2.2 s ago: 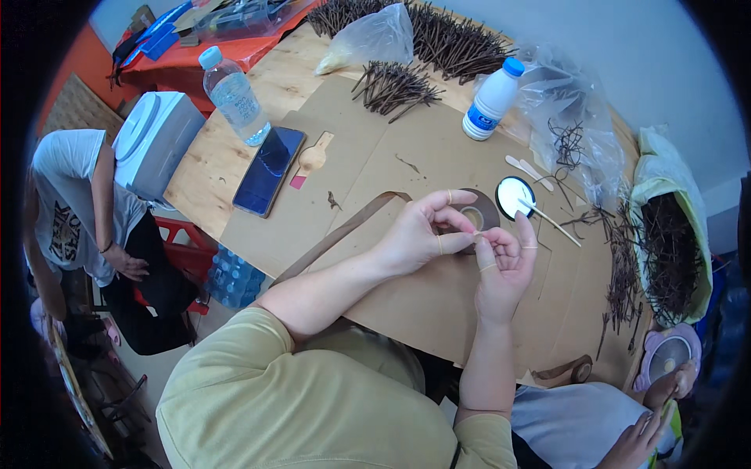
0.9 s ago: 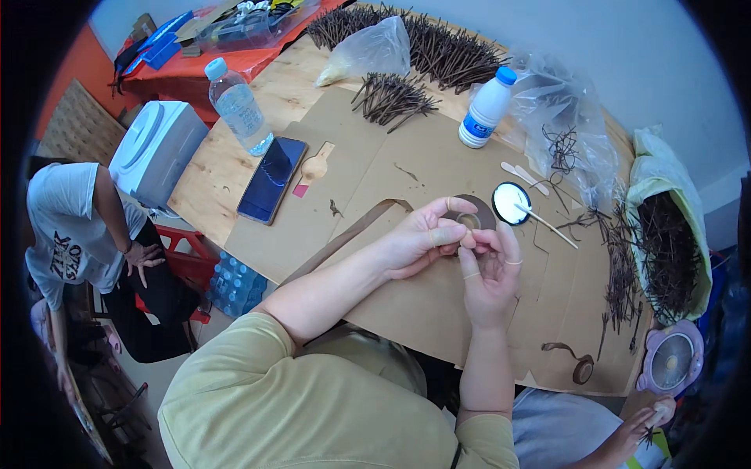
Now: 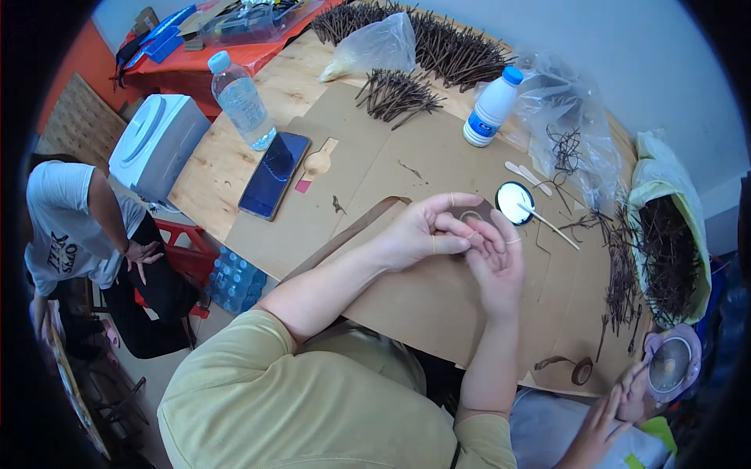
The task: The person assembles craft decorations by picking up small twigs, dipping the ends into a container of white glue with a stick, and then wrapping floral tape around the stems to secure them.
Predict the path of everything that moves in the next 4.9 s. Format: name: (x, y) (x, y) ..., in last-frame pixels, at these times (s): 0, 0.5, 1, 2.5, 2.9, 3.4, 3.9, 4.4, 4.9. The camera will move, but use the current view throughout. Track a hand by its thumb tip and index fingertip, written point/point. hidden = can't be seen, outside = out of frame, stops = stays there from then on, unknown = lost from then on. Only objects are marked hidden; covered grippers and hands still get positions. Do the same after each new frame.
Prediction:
left hand: (467, 242)/(477, 203) (465, 247)/(482, 213) (460, 276)/(483, 243) (479, 269)/(483, 205) (475, 246)/(480, 199) (471, 250)/(489, 211) (466, 239)/(490, 207) (444, 214)/(497, 219) (459, 238)/(491, 213)
right hand: (472, 249)/(499, 211) (480, 253)/(503, 218) (471, 251)/(508, 218) (489, 245)/(531, 228) (467, 255)/(511, 235) (462, 255)/(516, 220) (460, 256)/(506, 212) (456, 255)/(481, 212) (464, 248)/(481, 211)

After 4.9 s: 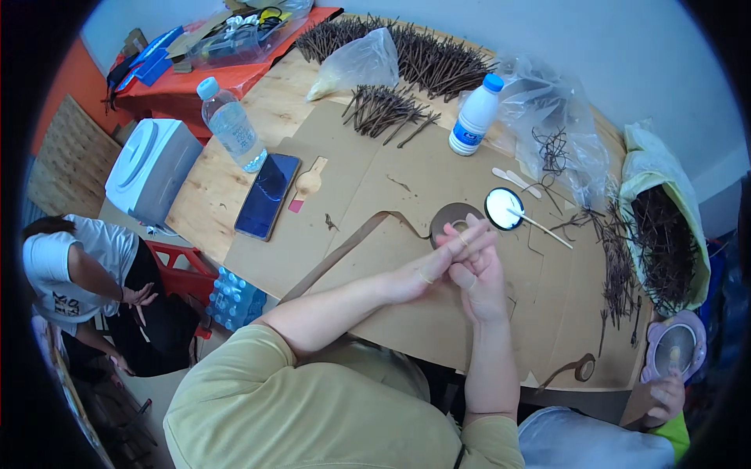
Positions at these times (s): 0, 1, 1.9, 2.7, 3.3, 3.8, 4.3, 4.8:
brown branched twig with wrapped stem: (418, 130) (419, 119) (478, 192) (457, 208) (453, 208) (459, 208) (433, 196) (432, 198)
left hand: (448, 248)/(480, 221) (413, 128)/(407, 125) (476, 213)/(477, 214) (472, 234)/(472, 226) (466, 227)/(464, 215) (475, 231)/(471, 217) (465, 217)/(459, 208) (467, 218)/(464, 213)
right hand: (455, 257)/(470, 220) (470, 245)/(497, 221) (477, 258)/(488, 245) (492, 260)/(499, 259) (488, 259)/(511, 256) (483, 259)/(497, 249) (498, 246)/(516, 223) (497, 244)/(515, 226)

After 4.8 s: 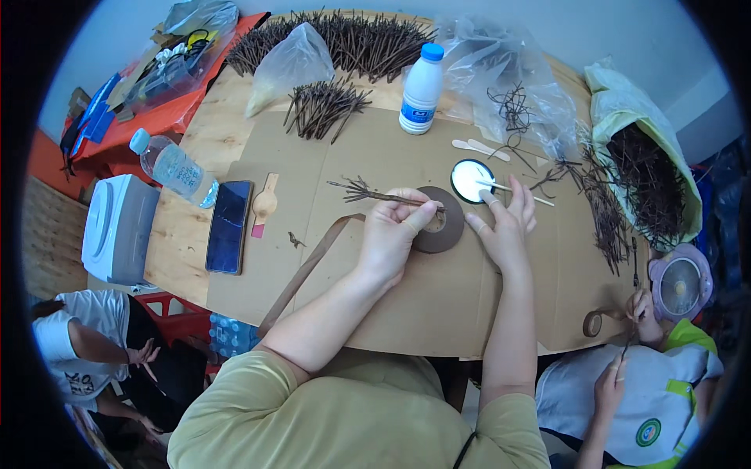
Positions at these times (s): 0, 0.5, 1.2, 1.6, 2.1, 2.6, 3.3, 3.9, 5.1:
brown branched twig with wrapped stem: (385, 197) (388, 196) (391, 200) (399, 204) (401, 206) (403, 215) (407, 215) stops
left hand: (431, 205)/(427, 199) (434, 202)/(432, 197) (436, 207)/(438, 205) (441, 214)/(442, 209) (441, 217)/(442, 209) (447, 224)/(447, 215) stops
right hand: (472, 220)/(487, 197) (482, 240)/(487, 205) (457, 238)/(459, 212) (459, 235)/(472, 216) (468, 232)/(478, 220) (470, 230)/(478, 226) (461, 233)/(476, 214) (464, 240)/(475, 226) (479, 251)/(466, 217)

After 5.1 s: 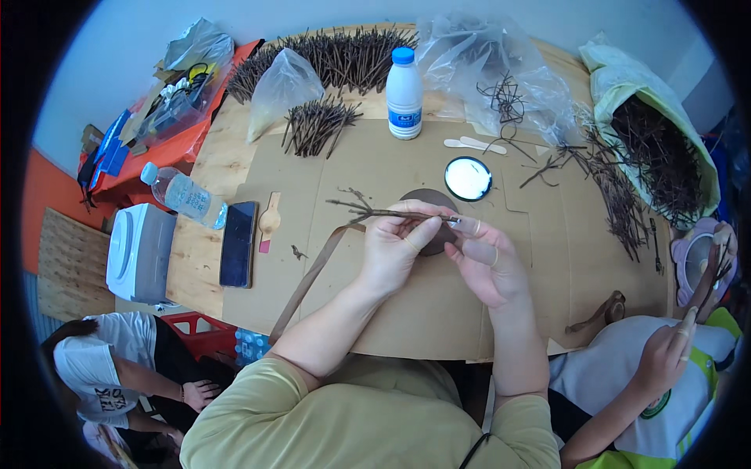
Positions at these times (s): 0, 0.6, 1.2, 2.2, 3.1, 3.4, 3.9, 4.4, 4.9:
brown branched twig with wrapped stem: (392, 213) (386, 210) (390, 211) (402, 215) (402, 212) (408, 203) (406, 203) (416, 193) (369, 156)
left hand: (436, 224)/(436, 211) (426, 214)/(426, 205) (426, 216)/(427, 209) (435, 221)/(438, 219) (445, 229)/(445, 215) (427, 212)/(428, 203) (430, 215)/(432, 201) (431, 212)/(430, 191) (375, 169)/(367, 163)
right hand: (467, 248)/(454, 215) (457, 242)/(458, 212) (455, 239)/(460, 216) (456, 233)/(464, 224) (458, 236)/(464, 230) (462, 233)/(467, 228) (461, 236)/(465, 228) (451, 243)/(455, 237) (463, 236)/(471, 220)

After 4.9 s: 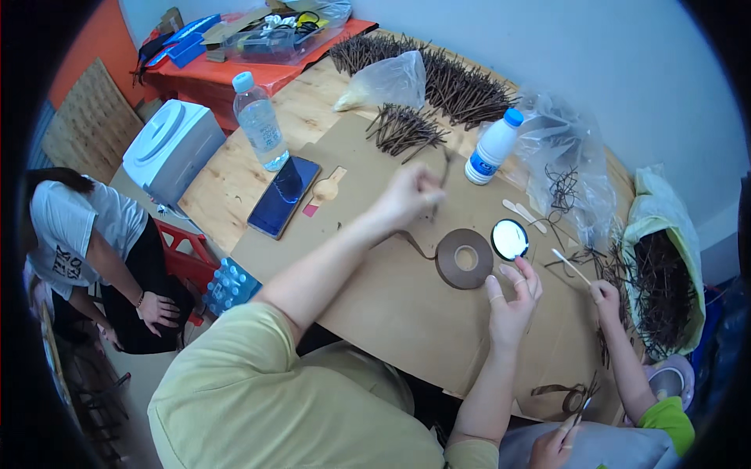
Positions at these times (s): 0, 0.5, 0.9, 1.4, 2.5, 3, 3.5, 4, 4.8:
brown branched twig with wrapped stem: (442, 182) (409, 146) hidden hidden hidden hidden hidden hidden hidden
brown branched twig: (570, 259) (570, 259) (570, 259) (566, 255) (474, 214) (487, 238) (486, 240) (492, 248) (503, 255)
left hand: (442, 194)/(437, 186) (418, 131)/(408, 121) (414, 132)/(392, 104) (554, 256)/(551, 243) (459, 238)/(463, 230) (471, 256)/(475, 251) (471, 256)/(476, 253) (473, 261)/(485, 260) (474, 268)/(478, 270)
right hand: (489, 283)/(501, 273) (484, 283)/(498, 271) (485, 276)/(501, 266) (579, 299)/(593, 302) (507, 266)/(522, 250) (510, 275)/(517, 251) (504, 278)/(514, 253) (490, 278)/(503, 242) (495, 269)/(500, 264)

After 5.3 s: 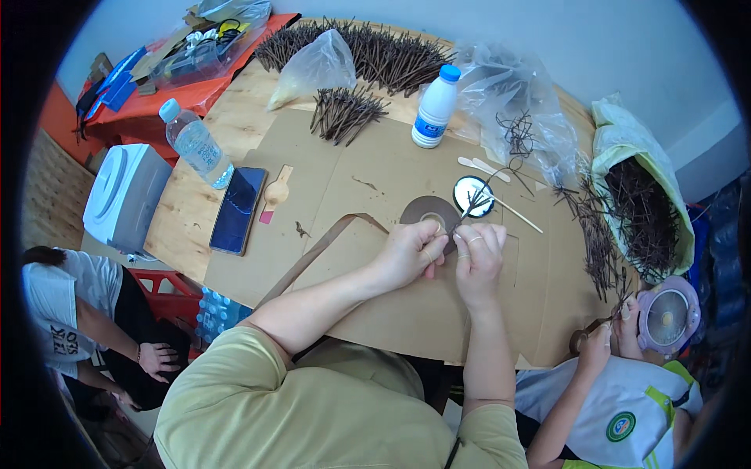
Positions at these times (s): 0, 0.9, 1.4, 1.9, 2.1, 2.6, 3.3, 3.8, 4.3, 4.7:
brown floral tape roll: (431, 220) (431, 220) (431, 220) (431, 220) (431, 220) (474, 276) (569, 234) (581, 210) (588, 217) (588, 217)
brown branched twig: (467, 212) (416, 157) (278, 117) (205, 217) (247, 244) (314, 268) (293, 218) (298, 219) (301, 214) (302, 211)
left hand: (446, 240)/(443, 247) (415, 190)/(424, 194) (294, 143)/(306, 142) (212, 244)/(222, 244) (242, 278)/(247, 279) (303, 285)/(304, 280) (301, 240)/(308, 243) (304, 241)/(312, 246) (308, 240)/(314, 242) (310, 239)/(319, 240)
right hand: (460, 236)/(461, 232) (542, 155)/(552, 149) (529, 156)/(542, 149) (308, 258)/(297, 228) (365, 231)/(381, 186) (453, 305)/(485, 267) (563, 256)/(583, 229) (578, 228)/(587, 214) (505, 214)/(508, 189) (520, 243)/(520, 224)

